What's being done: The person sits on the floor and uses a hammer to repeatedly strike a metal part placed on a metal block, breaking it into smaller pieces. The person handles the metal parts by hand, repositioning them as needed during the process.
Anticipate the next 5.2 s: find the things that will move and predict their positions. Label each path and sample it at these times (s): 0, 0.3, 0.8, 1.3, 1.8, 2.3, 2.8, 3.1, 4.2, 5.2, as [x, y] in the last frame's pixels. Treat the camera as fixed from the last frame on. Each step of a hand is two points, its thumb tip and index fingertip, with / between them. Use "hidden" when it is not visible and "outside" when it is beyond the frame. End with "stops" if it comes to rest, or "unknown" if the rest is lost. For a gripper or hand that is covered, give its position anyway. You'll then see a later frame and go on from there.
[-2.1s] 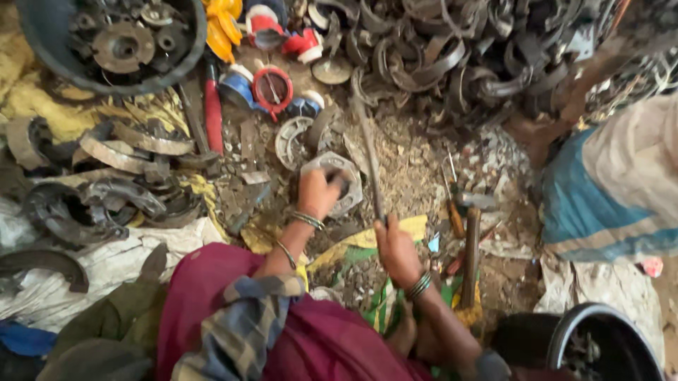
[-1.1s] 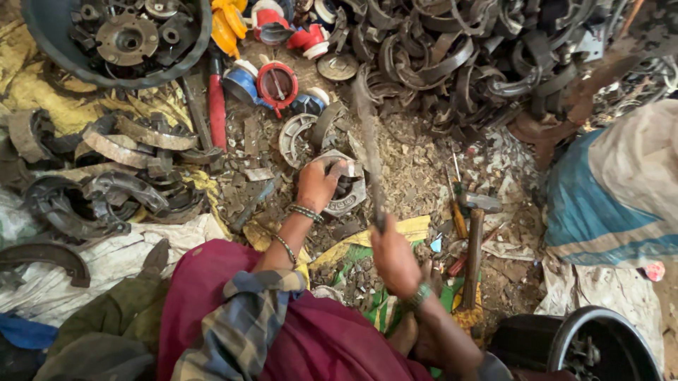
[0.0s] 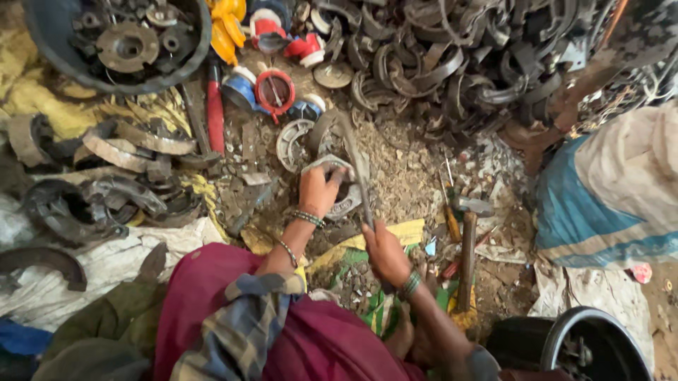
long curved machete blade: [359, 180] [520, 166] [512, 156] [521, 167] [477, 160] [458, 161] [437, 158] [364, 182] [359, 192] [361, 191]
right hand: [371, 228]/[376, 231] [435, 222]/[425, 224] [432, 224]/[422, 225] [431, 225]/[419, 228] [419, 221]/[412, 221] [418, 223]/[410, 230] [405, 233]/[400, 236] [365, 230]/[368, 227] [361, 230]/[363, 231] [365, 238]/[366, 240]

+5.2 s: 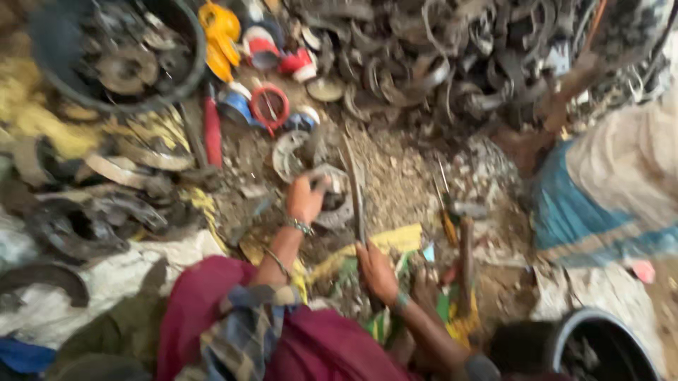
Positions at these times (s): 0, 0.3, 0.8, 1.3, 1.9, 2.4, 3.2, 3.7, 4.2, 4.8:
long curved machete blade: [356, 196] [543, 197] [517, 168] [492, 154] [548, 197] [534, 180] [353, 198] [472, 157] [390, 172] [362, 187]
left hand: [330, 177]/[324, 176] [327, 178]/[321, 177] [324, 176]/[320, 175] [327, 178]/[322, 176] [327, 178]/[323, 176] [325, 178]/[319, 176] [326, 178]/[320, 170] [330, 181]/[333, 178] [335, 187]/[334, 189] [333, 188]/[331, 186]
right hand: [361, 243]/[363, 244] [429, 230]/[416, 230] [425, 217]/[415, 220] [426, 214]/[412, 220] [424, 227]/[409, 227] [440, 231]/[421, 238] [350, 232]/[352, 240] [415, 226]/[402, 225] [378, 237]/[379, 239] [365, 231]/[372, 232]

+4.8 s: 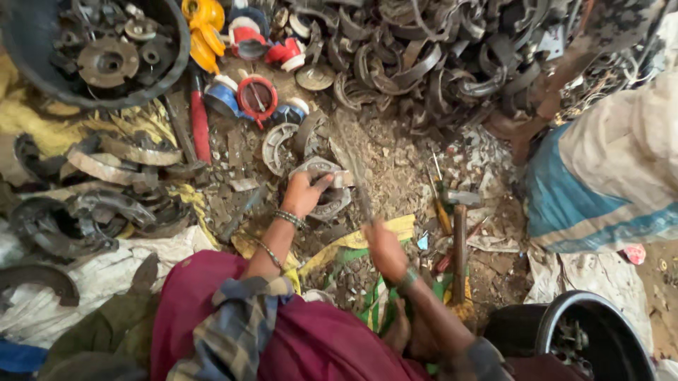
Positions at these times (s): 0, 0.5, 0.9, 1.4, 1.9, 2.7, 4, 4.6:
long curved machete blade: [360, 180] [401, 169] [527, 134] [539, 222] [498, 134] [360, 172] [438, 139] [479, 141]
left hand: [331, 182]/[330, 180] [327, 181]/[326, 181] [327, 166]/[326, 163] [332, 185]/[331, 187] [332, 182]/[336, 185] [335, 181]/[331, 179] [334, 184]/[332, 186] [328, 181]/[328, 183]
right hand: [365, 224]/[372, 225] [381, 224]/[380, 229] [439, 200]/[436, 198] [427, 232]/[423, 224] [420, 211]/[418, 210] [367, 224]/[373, 223] [408, 215]/[403, 221] [421, 211]/[413, 215]

